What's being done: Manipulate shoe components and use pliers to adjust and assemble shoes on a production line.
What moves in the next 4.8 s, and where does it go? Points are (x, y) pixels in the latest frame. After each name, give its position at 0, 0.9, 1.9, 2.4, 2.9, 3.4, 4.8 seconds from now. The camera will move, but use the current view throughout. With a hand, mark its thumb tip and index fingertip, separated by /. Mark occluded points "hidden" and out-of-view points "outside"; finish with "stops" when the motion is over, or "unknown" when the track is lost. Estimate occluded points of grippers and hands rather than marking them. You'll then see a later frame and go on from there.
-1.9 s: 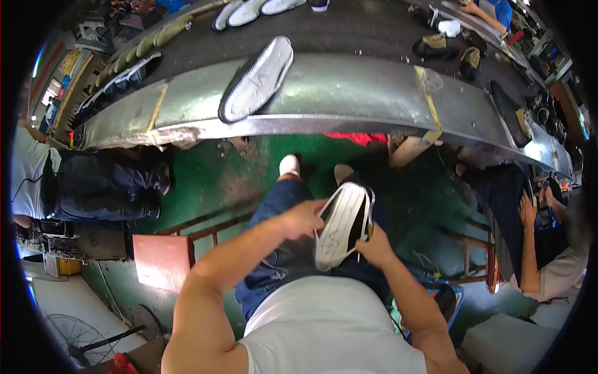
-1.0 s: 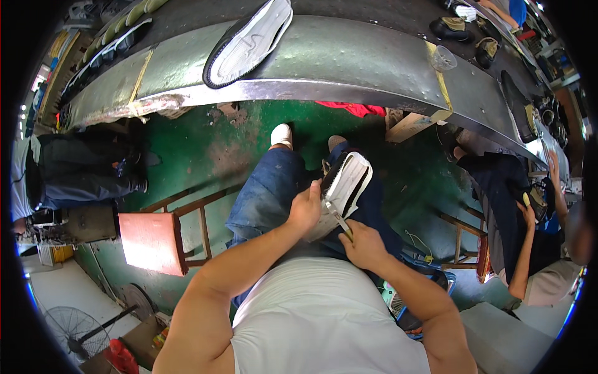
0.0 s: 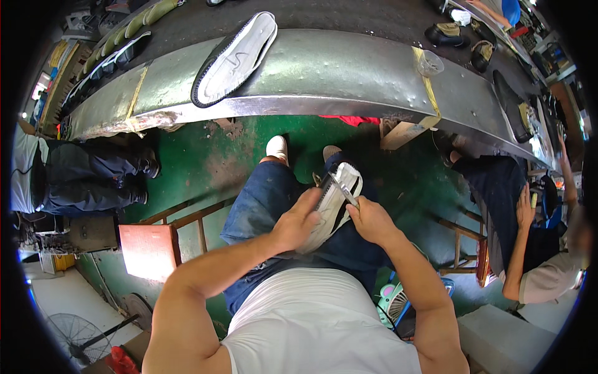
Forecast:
metal lasting pliers: (347, 194) (376, 219) (353, 199) (332, 215) (364, 208) (351, 186) (345, 254)
black shoe on a last, white underside: (332, 206) (326, 194) (333, 202) (320, 203) (329, 206) (329, 207) (334, 204)
left hand: (321, 222)/(327, 198) (341, 189)/(327, 134) (324, 195)/(322, 190) (321, 184)/(319, 176) (337, 191)/(327, 181) (338, 196)/(324, 182) (332, 217)/(315, 183)
right hand: (349, 206)/(357, 207) (366, 236)/(366, 226) (363, 215)/(368, 216) (327, 226)/(328, 234) (372, 225)/(366, 226) (354, 201)/(365, 208) (354, 266)/(361, 264)

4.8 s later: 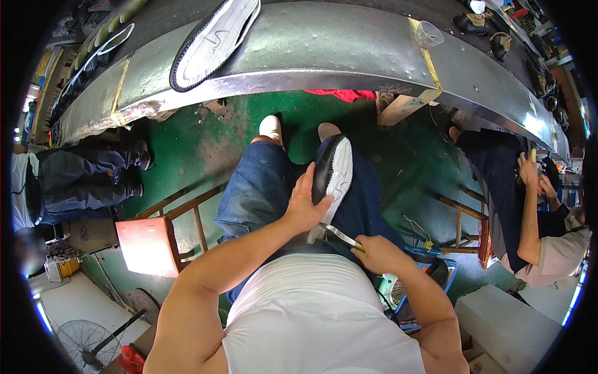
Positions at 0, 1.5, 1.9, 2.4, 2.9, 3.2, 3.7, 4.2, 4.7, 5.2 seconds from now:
metal lasting pliers: (344, 237) (359, 195) (358, 194) (354, 197) (324, 191) (324, 182) (331, 184) (354, 174) (353, 178) (369, 201)
black shoe on a last, white underside: (331, 185) outside outside stops
black shoe on a last, white underside: (215, 43) (215, 43) (209, 46) (299, 191) (300, 192) (304, 189) (304, 190) (314, 189) (321, 186) (330, 187)
left hand: (329, 199)/(310, 164) outside (235, 3)/(224, 4) (291, 158)/(282, 133) (290, 160)/(290, 131) (301, 156)/(300, 133) (298, 164)/(303, 138) (315, 161)/(319, 135) (309, 177)/(311, 142) (314, 223)/(306, 175)
right hand: (354, 250)/(361, 248) (364, 206)/(351, 214) (362, 202)/(351, 212) (352, 220)/(349, 215) (324, 215)/(317, 210) (326, 205)/(318, 203) (338, 202)/(342, 190) (343, 205)/(348, 203) (335, 197)/(343, 195) (366, 224)/(371, 213)

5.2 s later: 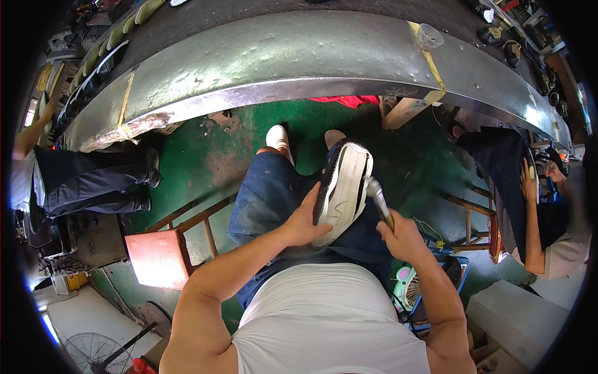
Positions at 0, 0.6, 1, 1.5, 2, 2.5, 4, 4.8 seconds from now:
metal lasting pliers: (381, 204) (343, 222) (350, 217) (364, 195) (365, 179) hidden (350, 207) (334, 201)
black shoe on a last, white underside: (342, 193) (342, 187) (345, 183) (350, 183) (351, 178) (322, 170) (325, 195) (322, 193)
left hand: (328, 228)/(318, 182) (308, 184)/(317, 181) (317, 186)/(317, 177) (334, 197)/(340, 173) (341, 205)/(353, 180) (318, 192)/(300, 167) (309, 191)/(309, 187) (307, 174)/(312, 168)
right hand: (380, 227)/(384, 216) (352, 238)/(356, 227) (368, 232)/(365, 207) (372, 208)/(375, 197) (365, 186)/(364, 180) (355, 158)/(355, 164) (363, 232)/(358, 213) (336, 217)/(340, 215)

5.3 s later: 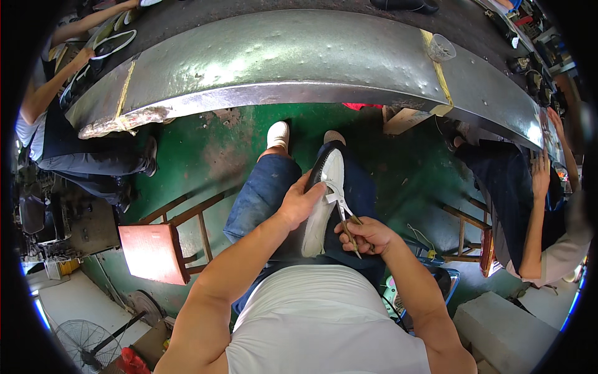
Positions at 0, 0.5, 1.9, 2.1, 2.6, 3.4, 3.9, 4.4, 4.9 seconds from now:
metal lasting pliers: (345, 213) (341, 180) (332, 236) (330, 234) (335, 242) (335, 261) (339, 197) (410, 67) (408, 76)
black shoe on a last, white underside: (323, 200) (323, 202) (323, 207) (321, 205) (320, 203) (322, 203) (321, 206) (317, 13) outside
left hand: (322, 183)/(320, 171) (327, 188)/(321, 179) (324, 206)/(320, 188) (322, 201)/(315, 184) (321, 201)/(313, 182) (316, 219)/(300, 185) (318, 234)/(301, 195) (301, 25)/outside outside
right hand: (348, 225)/(338, 230) (348, 194)/(358, 203) (351, 254)/(353, 242) (353, 253)/(353, 240) (347, 255)/(351, 246) (353, 268)/(353, 260) (344, 210)/(352, 221) (415, 84)/(428, 70) (412, 88)/(427, 73)

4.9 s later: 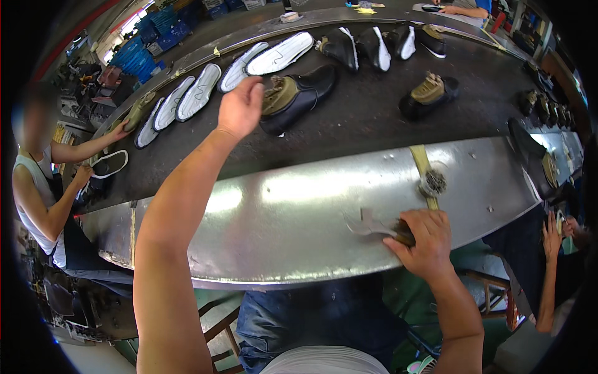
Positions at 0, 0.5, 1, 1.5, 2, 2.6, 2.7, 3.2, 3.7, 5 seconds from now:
metal lasting pliers: (383, 229) (388, 250) (382, 237) (373, 232) (354, 338) (321, 356) (316, 360) (317, 334) (327, 352) (354, 354)
black shoe on a last, white underside: (280, 53) (288, 55) (270, 84) (186, 246) (201, 233) (302, 349) (301, 352) (299, 342) (303, 339) (329, 325)
black shoe on a last, white underside: (241, 66) (256, 54) (241, 74) (156, 219) stops
left hand: (260, 87)/(259, 80) (268, 65)/(248, 63) (254, 96)/(232, 106) (178, 287)/(157, 262) (211, 201)/(198, 184) (293, 343)/(286, 315) (291, 346)/(285, 318) (284, 331)/(283, 310) (290, 326)/(289, 307) (321, 355)/(305, 321)
right hand: (389, 241)/(405, 217) (391, 256)/(412, 234) (384, 246)/(405, 224) (377, 252)/(394, 234) (348, 358)/(347, 345) outside/(321, 366) outside/(315, 371) (319, 343)/(322, 333) (332, 371)/(333, 364) (360, 367)/(362, 353)

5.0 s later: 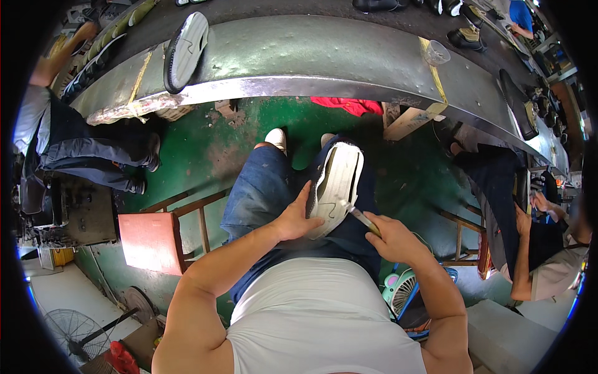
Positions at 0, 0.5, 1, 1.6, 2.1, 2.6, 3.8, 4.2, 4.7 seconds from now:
metal lasting pliers: (362, 218) (334, 215) (349, 189) (350, 177) (341, 203) (355, 189) (475, 142) (407, 209) (364, 217)
black shoe on a last, white underside: (335, 188) (331, 185) (335, 181) (336, 181) (331, 186) (329, 189) (332, 189) (324, 167) (322, 191)
left hand: (321, 223)/(309, 181) (304, 184)/(307, 181) (316, 190)/(313, 170) (326, 200)/(337, 180) (320, 208)/(307, 182) (297, 224)/(300, 186) (284, 219)/(296, 189) (342, 152)/(331, 126) (306, 186)/(308, 182)
right hand: (368, 236)/(369, 220) (342, 232)/(348, 224) (359, 207)/(362, 189) (352, 188)/(359, 186) (347, 217)/(355, 213) (378, 202)/(371, 178) (469, 158)/(469, 157) (402, 225)/(398, 222) (366, 238)/(362, 236)

